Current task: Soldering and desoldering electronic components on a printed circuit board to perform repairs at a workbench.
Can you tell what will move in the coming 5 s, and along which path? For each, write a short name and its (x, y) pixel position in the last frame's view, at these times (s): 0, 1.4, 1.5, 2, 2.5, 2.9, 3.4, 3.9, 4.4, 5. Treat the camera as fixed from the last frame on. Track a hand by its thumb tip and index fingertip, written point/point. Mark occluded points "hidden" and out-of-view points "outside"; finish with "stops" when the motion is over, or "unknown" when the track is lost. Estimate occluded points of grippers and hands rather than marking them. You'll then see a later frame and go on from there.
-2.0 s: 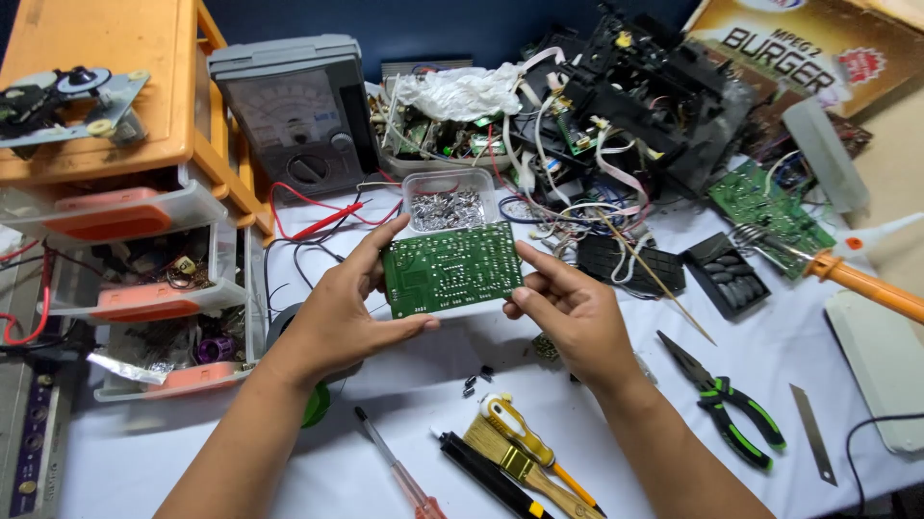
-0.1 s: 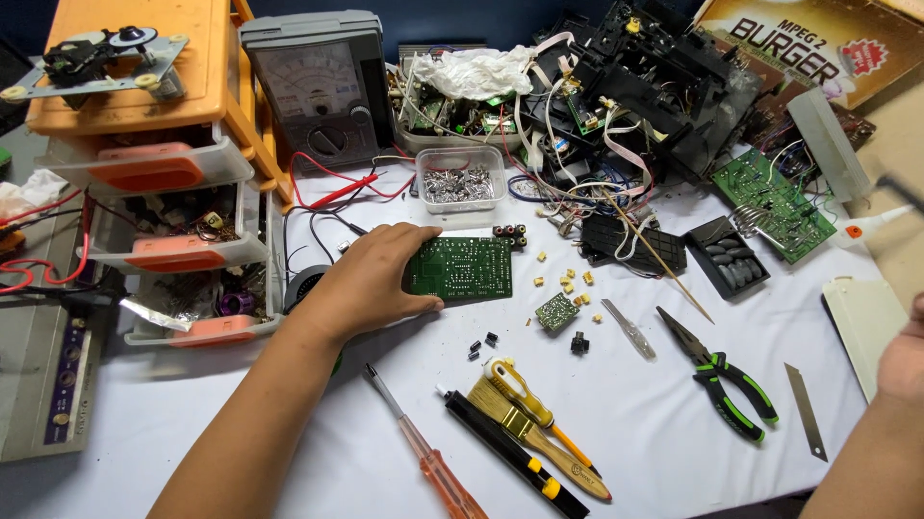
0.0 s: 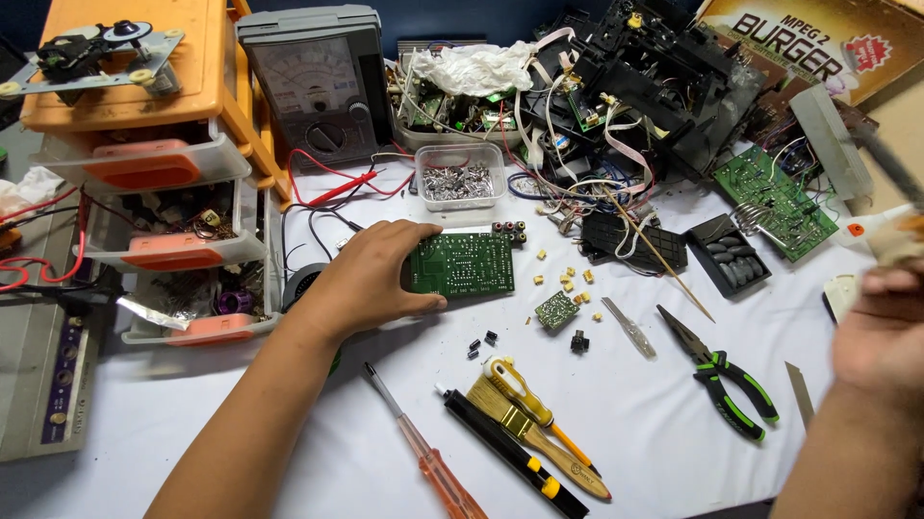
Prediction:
green rectangular circuit board: (459, 265) (464, 257) (464, 257) (464, 257) (464, 259) (464, 259) (466, 252) stops
orange-handled soldering iron: (915, 199) (579, 257) (580, 259) (583, 263) (579, 263) (578, 263) (585, 265) (587, 265) stops
right hand: outside/(923, 266) (587, 276)/(589, 272) (589, 277)/(591, 274) (595, 276)/(595, 276) (592, 276)/(592, 274) (591, 279)/(591, 277) (601, 282)/(600, 278) (605, 285)/(605, 280) (609, 288)/(612, 280) (610, 287)/(612, 282)

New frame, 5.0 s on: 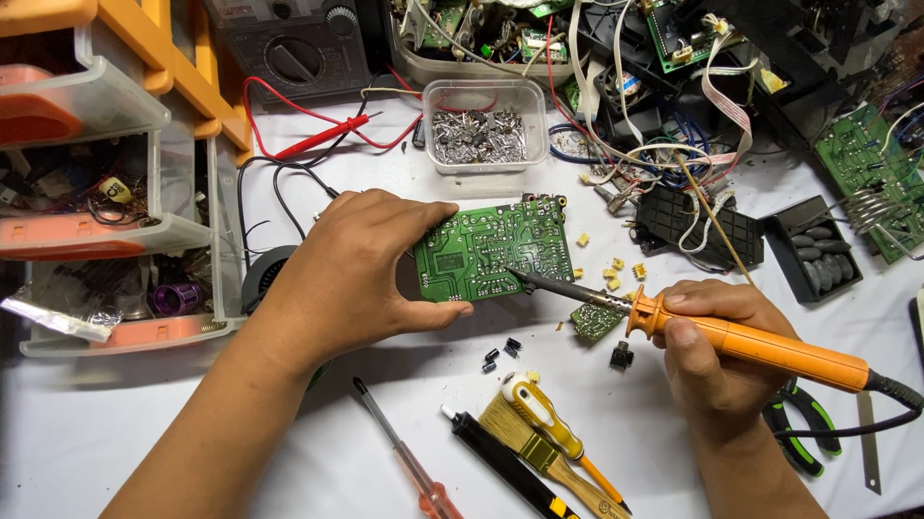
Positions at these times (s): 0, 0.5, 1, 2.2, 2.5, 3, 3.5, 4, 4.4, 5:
orange-handled soldering iron: (686, 324) (686, 328) (683, 336) (699, 339) (679, 340) (678, 337) (679, 338) (686, 342) stops
right hand: (683, 319)/(683, 308) (684, 324)/(686, 309) (677, 330)/(681, 318) (695, 334)/(697, 321) (675, 335)/(680, 323) (675, 335)/(676, 319) (675, 336)/(679, 321) (681, 343)/(687, 324) (673, 341)/(679, 326) (674, 341)/(677, 325)

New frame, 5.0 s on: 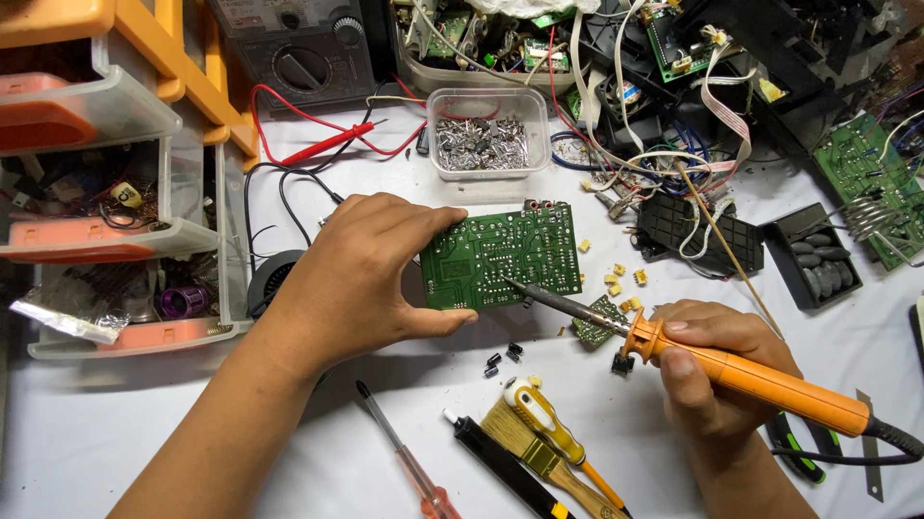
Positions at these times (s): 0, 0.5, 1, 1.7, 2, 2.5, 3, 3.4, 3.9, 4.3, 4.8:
orange-handled soldering iron: (683, 350) (693, 353) (674, 351) (673, 350) (675, 350) (675, 352) (676, 352) (687, 354) (686, 354) (672, 354) (708, 349)
right hand: (675, 346)/(678, 330) (688, 351)/(693, 335) (667, 347)/(673, 332) (666, 349)/(671, 333) (669, 347)/(673, 335) (667, 350)/(673, 335) (668, 351)/(674, 335) (679, 353)/(685, 337) (683, 353)/(687, 337) (667, 351)/(671, 335) (710, 349)/(714, 333)

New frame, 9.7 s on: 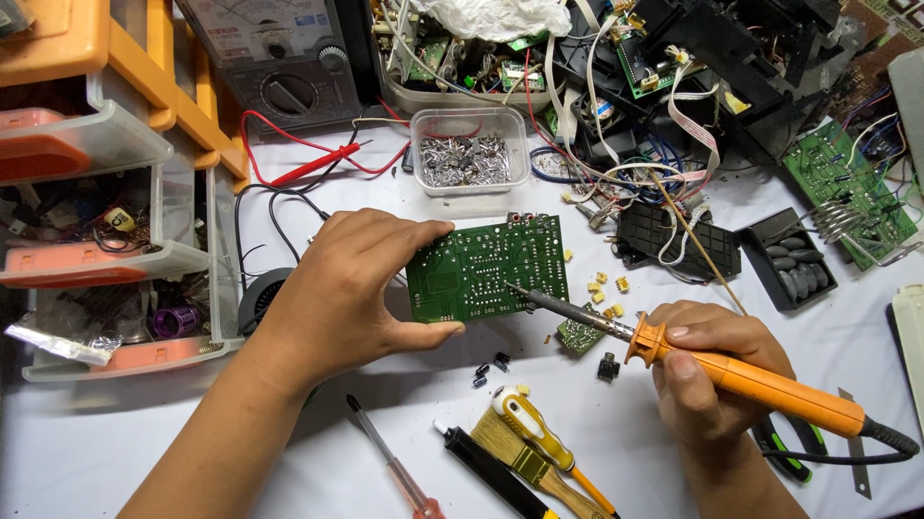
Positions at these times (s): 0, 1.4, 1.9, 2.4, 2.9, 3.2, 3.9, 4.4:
right hand: (677, 353)/(680, 337) (679, 352)/(681, 335) (683, 350)/(686, 337) (697, 350)/(700, 337) (694, 353)/(696, 337) (690, 355)/(693, 338) (681, 350)/(681, 337) (681, 350)/(681, 334)

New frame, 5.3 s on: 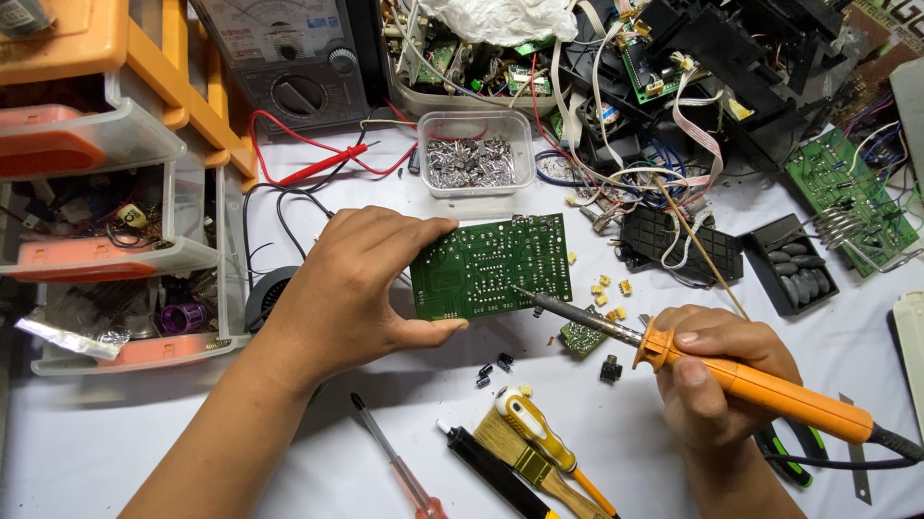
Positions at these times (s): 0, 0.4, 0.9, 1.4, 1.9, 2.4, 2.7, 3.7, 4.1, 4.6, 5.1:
orange-handled soldering iron: (690, 359) (686, 358) (685, 358) (685, 357) (711, 359) (720, 354) (719, 351) (795, 356) outside outside outside
right hand: (689, 359)/(691, 342) (683, 358)/(687, 342) (684, 358)/(684, 342) (681, 357)/(682, 340) (714, 359)/(717, 342) (726, 358)/(727, 340) (724, 358)/(726, 340) (803, 362)/(808, 346) outside outside outside

